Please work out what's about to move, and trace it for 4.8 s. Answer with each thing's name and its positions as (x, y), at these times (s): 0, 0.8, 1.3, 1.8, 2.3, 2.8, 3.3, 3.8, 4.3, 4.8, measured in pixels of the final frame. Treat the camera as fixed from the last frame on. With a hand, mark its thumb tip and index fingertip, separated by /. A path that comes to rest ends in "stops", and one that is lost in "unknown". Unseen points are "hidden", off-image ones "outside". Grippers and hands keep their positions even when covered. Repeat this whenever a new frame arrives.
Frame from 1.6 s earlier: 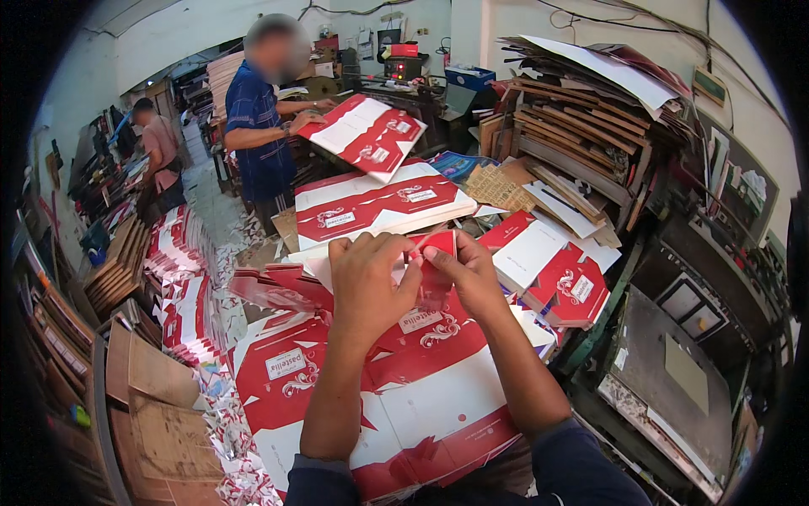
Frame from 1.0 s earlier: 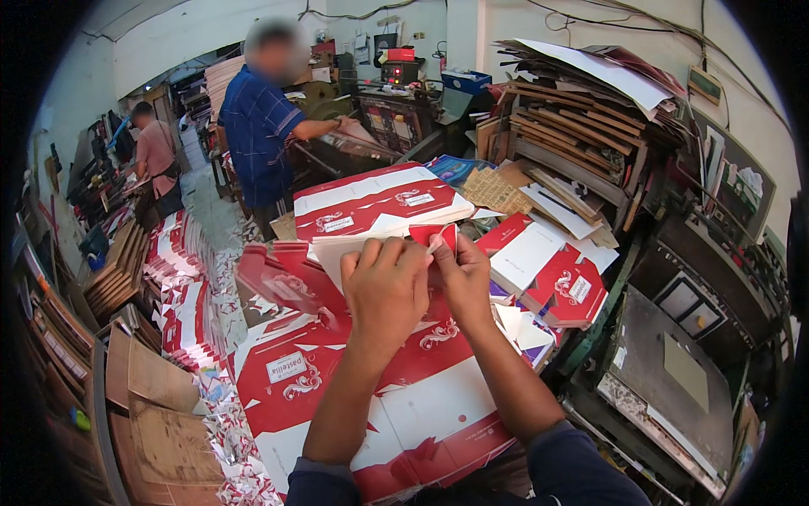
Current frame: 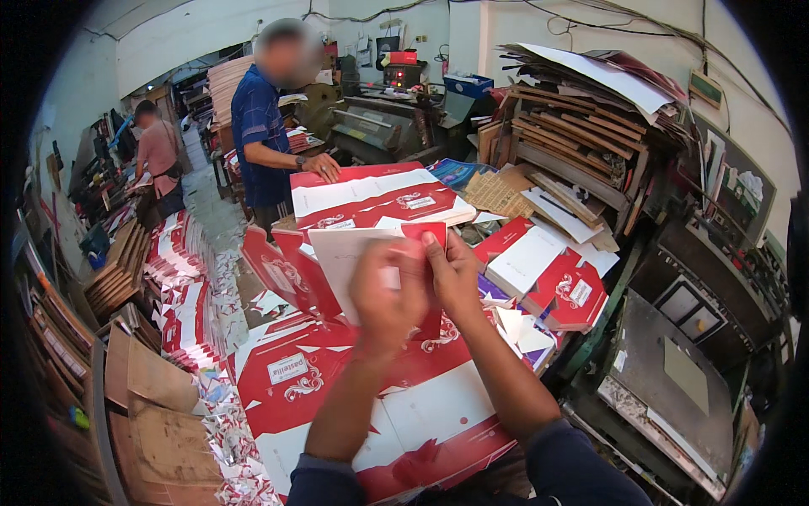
bundle of red and white box blanks: (341, 272) (349, 295) (351, 295) (364, 294) (323, 267) (485, 288) (464, 287) (514, 253) (568, 233) (551, 275)
left hand: (415, 250)/(407, 249) (399, 247)/(383, 242) (401, 258)/(386, 250) (398, 269)/(385, 256) (235, 239)/(229, 244) (257, 252)/(262, 215) (210, 240)/(227, 215) (333, 182)/(345, 170) (478, 203)/(473, 208) (478, 271)/(481, 247)
right hand: (429, 232)/(419, 234) (442, 242)/(425, 241) (448, 246)/(424, 246) (455, 256)/(454, 262) (504, 428)/(488, 368) (540, 317)/(533, 281) (540, 323)/(526, 288) (571, 236)/(562, 212) (623, 249)/(622, 245) (604, 306)/(607, 285)

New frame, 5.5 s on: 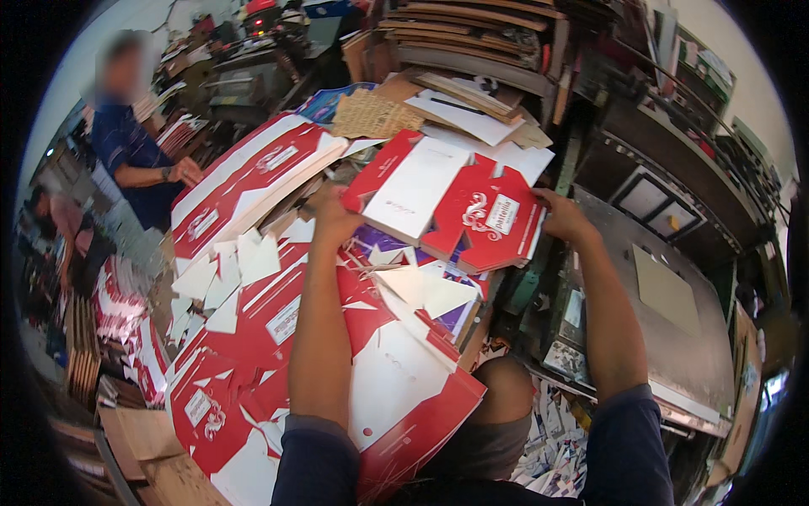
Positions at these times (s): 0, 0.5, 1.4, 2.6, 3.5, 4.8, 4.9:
left hand: (360, 212)/(348, 190) (54, 260)/(39, 231) (234, 386)/(206, 367) (235, 406)/(197, 382) outside/(218, 488) (259, 376)/(261, 377) (259, 374)/(261, 375)
right hand: (543, 224)/(534, 190) (558, 180)/(552, 161) (245, 379)/(245, 355) (217, 435)/(197, 402) (401, 385)/(404, 351) (262, 361)/(278, 360) (264, 365)/(278, 361)

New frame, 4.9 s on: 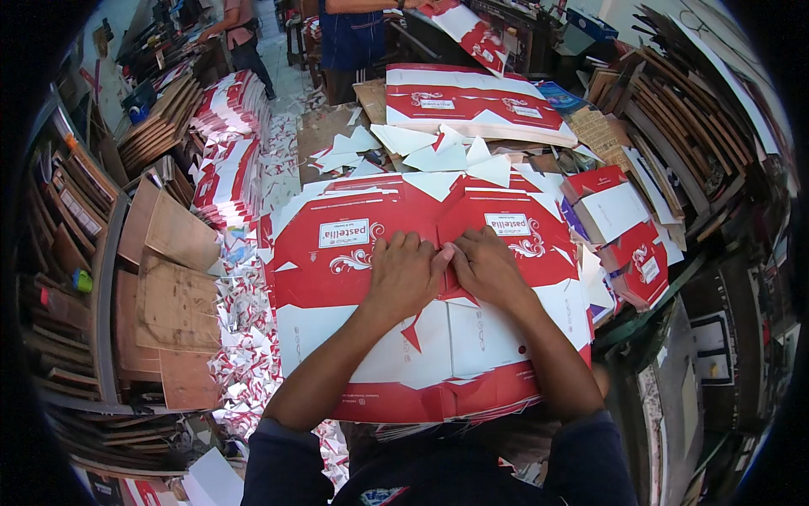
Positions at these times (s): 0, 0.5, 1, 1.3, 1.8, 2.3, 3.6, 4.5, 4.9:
bundle of red and white box blanks: (512, 288) (511, 287) (515, 291) (512, 288) (516, 287) (518, 282) (658, 343) (536, 265) (569, 219)
bundle of red and white box blanks: (354, 301) (350, 297) (349, 299) (350, 298) (351, 283) (342, 282) (351, 301) (337, 296) (337, 296)
left hand: (445, 254)/(428, 257) (455, 258)/(434, 252) (451, 261)/(431, 258) (446, 252)/(428, 263) (432, 263)/(416, 275) (409, 278)/(394, 291) (424, 235)/(404, 252) (503, 300)/(499, 264) (502, 237)/(486, 201)
right hand: (452, 249)/(459, 254) (447, 249)/(456, 255) (442, 238)/(458, 253) (441, 233)/(460, 255) (440, 230)/(452, 260) (438, 231)/(454, 258) (714, 238)/(713, 209) (621, 254)/(630, 238) (615, 283)/(619, 259)

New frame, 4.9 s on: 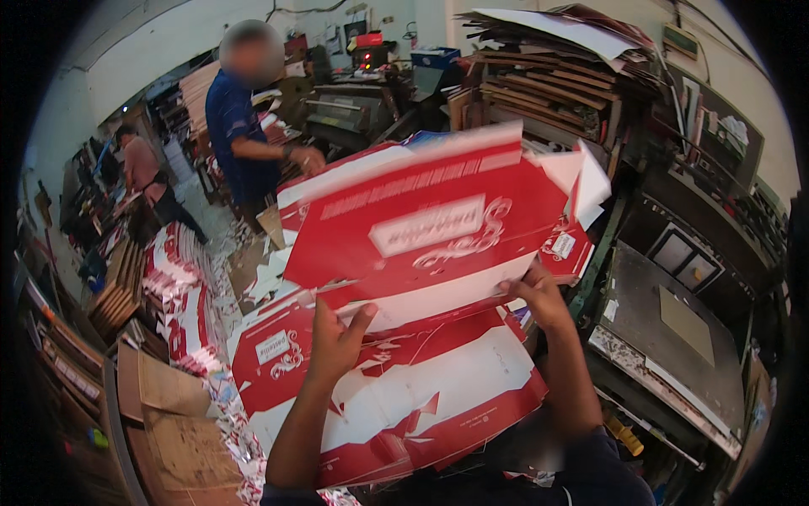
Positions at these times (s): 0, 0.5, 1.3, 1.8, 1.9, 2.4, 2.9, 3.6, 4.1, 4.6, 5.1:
bundle of red and white box blanks: (430, 259) (415, 236) (437, 237) (419, 228) (411, 223) (418, 233) (416, 288) (411, 269) (406, 271) (408, 275) (406, 268)
cardboard corner offcut: hidden (486, 123) (498, 139) (497, 113) hidden hidden hidden hidden hidden hidden hidden
triangular cardboard offcut: hidden hidden hidden hidden hidden hidden (444, 235) (474, 103) hidden hidden hidden
small red cardboard offcut: hidden hidden hidden hidden hidden hidden hidden (366, 236) (366, 235) (376, 231) (359, 122)
left hand: (367, 304)/(349, 283) (378, 303)/(348, 272) (383, 298)/(364, 281) (379, 297)/(364, 280) (379, 295)/(364, 278) (377, 292)/(366, 277) (330, 273)/(256, 240) (376, 253)/(349, 233) (380, 256)/(348, 235) (375, 258)/(346, 229) (374, 252)/(343, 237)
right hand: (504, 285)/(502, 262) (479, 290)/(486, 260) (528, 127)/(514, 135) (604, 154)/(581, 140) (553, 201)/(546, 162) (485, 253)/(498, 225) (442, 250)/(432, 209) (397, 132)/(411, 104) (348, 228)/(365, 212) (356, 209)/(370, 210) (346, 106)/(348, 113)

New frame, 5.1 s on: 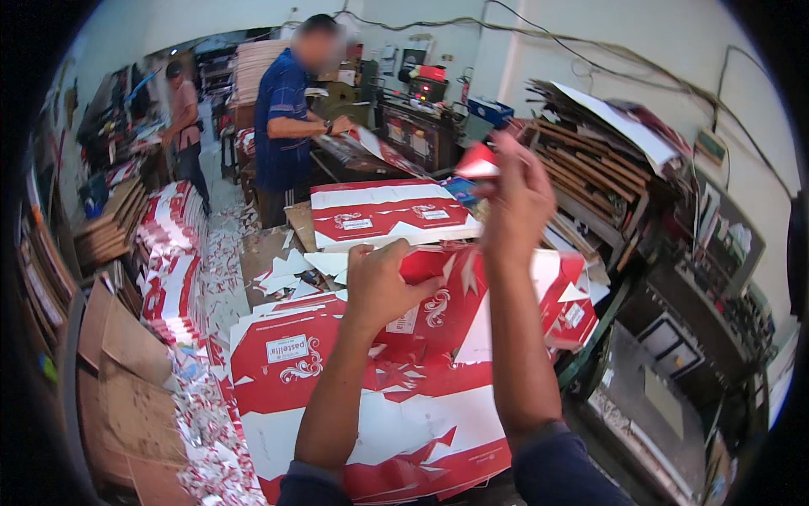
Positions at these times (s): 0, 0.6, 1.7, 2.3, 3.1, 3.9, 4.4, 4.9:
bundle of red and white box blanks: (461, 304) (476, 310) (474, 316) (474, 323) (494, 298) (478, 303) (492, 316) (485, 312)
left hand: (434, 282)/(407, 259) (446, 279)/(426, 257) (438, 280)/(420, 264) (445, 290)/(417, 271) (418, 267)/(400, 248) (381, 248)/(368, 228) (464, 293)/(468, 247) (474, 292)/(470, 268)
right hand: (490, 147)/(476, 151) (456, 279)/(461, 229) (455, 274)/(458, 263) (447, 276)/(446, 278) (363, 346)/(372, 267) (546, 309)/(546, 290) (543, 315)/(546, 302) (546, 294)/(571, 248)

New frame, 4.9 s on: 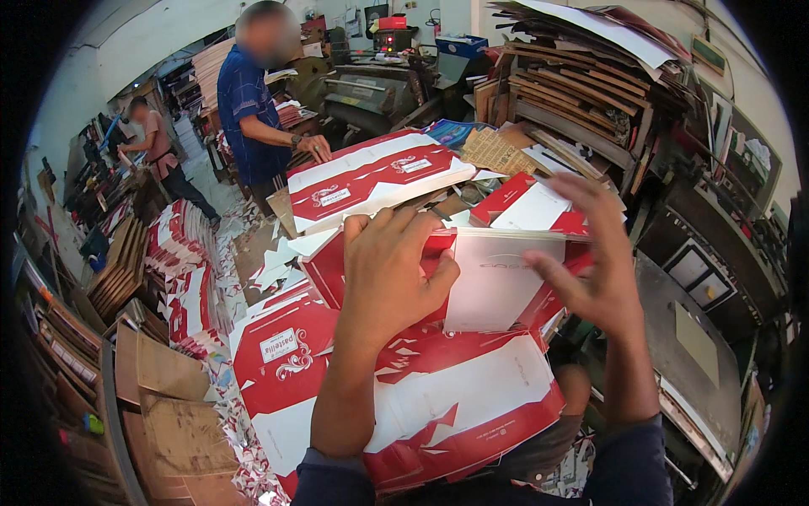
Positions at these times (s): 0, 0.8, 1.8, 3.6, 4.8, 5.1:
bundle of red and white box blanks: (461, 281) (420, 284) (422, 282) (441, 304) (439, 284) (441, 279)
left hand: (445, 258)/(434, 230) (461, 242)/(446, 223) (462, 254)/(452, 226) (471, 257)/(469, 233) (440, 252)/(441, 220) (459, 258)/(441, 231)
right hand: (537, 250)/(561, 185) (503, 239)/(506, 223) (509, 250)/(511, 233) (712, 177)/(709, 145) (510, 235)/(520, 241) (510, 220)/(529, 231)

